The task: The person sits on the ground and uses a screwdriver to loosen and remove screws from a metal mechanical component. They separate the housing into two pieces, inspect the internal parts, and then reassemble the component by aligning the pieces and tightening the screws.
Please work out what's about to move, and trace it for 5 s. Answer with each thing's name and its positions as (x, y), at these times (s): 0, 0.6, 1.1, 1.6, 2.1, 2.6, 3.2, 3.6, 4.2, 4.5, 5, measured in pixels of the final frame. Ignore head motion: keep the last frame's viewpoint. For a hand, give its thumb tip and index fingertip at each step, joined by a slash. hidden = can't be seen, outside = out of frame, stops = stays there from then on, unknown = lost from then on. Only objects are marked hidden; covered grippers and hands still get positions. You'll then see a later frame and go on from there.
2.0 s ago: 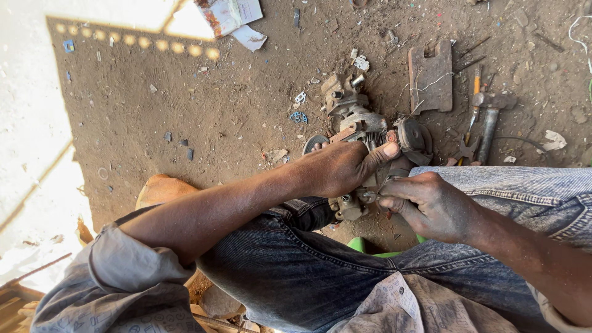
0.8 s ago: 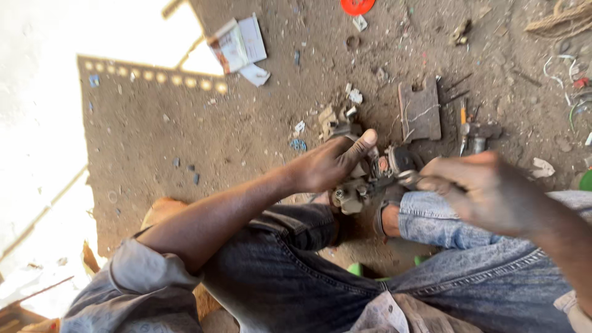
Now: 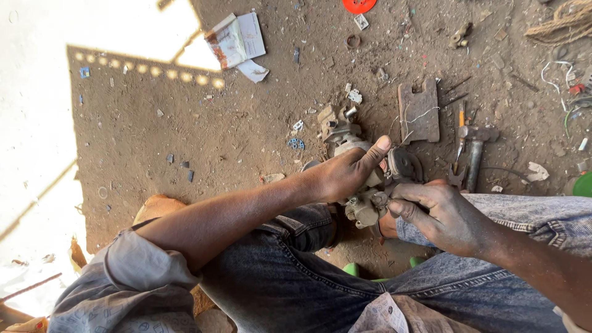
grey cast metal housing: (366, 203) (361, 210) (372, 193) (375, 195) (374, 215) (379, 208) (385, 189) (385, 190) (378, 204) (370, 228) (390, 199)
small steel wrench: (387, 199) (396, 202) (400, 188) (400, 191) (397, 208) (402, 204) (412, 187) (411, 188) (399, 198) (396, 220) (416, 197)
left hand: (387, 141)/(376, 181) (392, 160)/(371, 191) (386, 132)/(381, 160) (392, 135)/(381, 168) (408, 159)/(374, 201) (410, 164)/(371, 193) (398, 131)/(388, 167) (396, 133)/(395, 158) (394, 161)/(387, 158) (406, 198)/(384, 199) (401, 161)/(393, 163)
right hand: (393, 208)/(397, 214) (421, 205)/(416, 205) (407, 200)/(411, 204) (405, 201)/(408, 208) (415, 216)/(409, 217) (432, 206)/(419, 198) (421, 194)/(422, 199) (417, 196)/(421, 208) (408, 208)/(409, 215) (420, 220)/(416, 221) (431, 207)/(432, 203)

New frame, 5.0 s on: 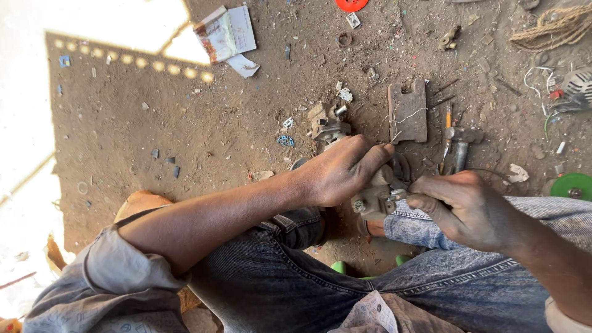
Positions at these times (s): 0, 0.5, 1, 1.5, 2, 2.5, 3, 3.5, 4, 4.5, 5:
grey cast metal housing: (376, 197) (376, 194) (369, 214) (361, 200) (379, 206) (368, 211) (367, 218) (376, 201) (372, 211) (367, 214) (385, 172)
small steel wrench: (401, 194) (397, 189) (389, 207) (420, 202) (400, 201) (385, 206) (392, 208) (399, 196) (393, 205) (392, 207) (429, 180)
left hand: (387, 159)/(379, 160) (377, 154)/(378, 156) (385, 174)/(378, 177) (383, 170)/(362, 177) (386, 165)/(387, 157) (381, 176)/(376, 172) (397, 189)/(378, 191) (386, 158)/(380, 161) (390, 164)/(378, 182) (393, 183)/(377, 184) (403, 190)/(391, 154)
right hand: (415, 205)/(416, 201) (401, 200)/(401, 208) (399, 213)/(403, 218) (430, 206)/(433, 203) (406, 210)/(414, 213) (392, 214)/(406, 223) (417, 218)/(421, 214) (407, 203)/(417, 210) (401, 213)/(415, 223) (417, 212)/(414, 206) (438, 188)/(441, 175)

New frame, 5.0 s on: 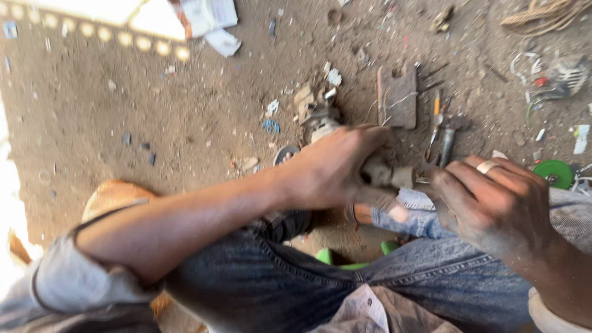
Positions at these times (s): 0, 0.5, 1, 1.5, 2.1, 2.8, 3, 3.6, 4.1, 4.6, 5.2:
grey cast metal housing: (381, 174) (389, 187) (377, 180) (370, 155) (369, 165) (380, 163) (380, 166) (390, 160) (393, 165) (382, 169) (374, 181)
small steel wrench: (424, 179) (418, 181) (394, 168) (390, 153) (390, 156) (415, 167) (415, 171) (425, 171) (443, 153) (443, 139) (405, 180)
left hand: (400, 195)/(387, 154) (371, 182)/(393, 141) (356, 179)/(373, 143) (360, 169)/(380, 108) (375, 184)/(390, 127) (374, 121)/(375, 149) (373, 120)/(373, 149) (382, 155)/(381, 127) (384, 206)/(399, 125) (372, 203)/(397, 146) (364, 169)/(376, 146)
right hand: (432, 188)/(435, 175) (417, 193)/(415, 174) (397, 181)/(394, 164) (397, 166)/(391, 161) (401, 167)/(396, 157) (386, 194)/(399, 146) (386, 196)/(398, 150) (403, 179)/(411, 158) (420, 169)/(415, 161) (440, 162)/(428, 148) (412, 193)/(407, 176)

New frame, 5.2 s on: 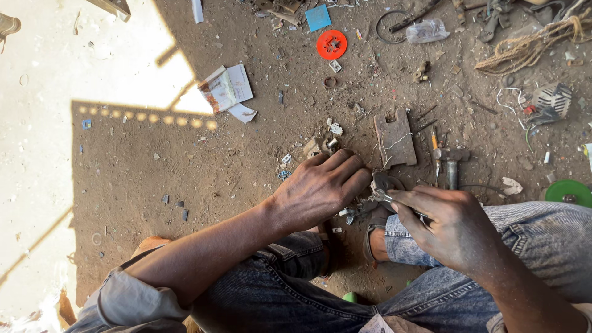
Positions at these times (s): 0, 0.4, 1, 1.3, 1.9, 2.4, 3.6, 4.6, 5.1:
grey cast metal housing: (363, 203) (368, 210) (371, 213) (351, 173) (355, 173) (359, 194) (363, 197) (362, 195) (361, 193)
small steel wrench: (390, 201) (401, 209) (389, 203) (376, 176) (403, 173) (397, 192) (398, 197) (401, 192) (401, 190)
left hand: (353, 193)/(360, 173) (355, 208)/(371, 187) (356, 210)/(366, 197) (347, 186)/(354, 151) (356, 196)/(366, 152) (355, 214)/(372, 168) stops
right hand: (398, 212)/(392, 197) (391, 215)/(390, 206) (382, 215)/(389, 216) (376, 187)/(375, 176) (396, 177)/(394, 167) (384, 205)/(385, 188) (383, 212)/(383, 191) (385, 208)/(385, 189) (385, 207)/(385, 189)

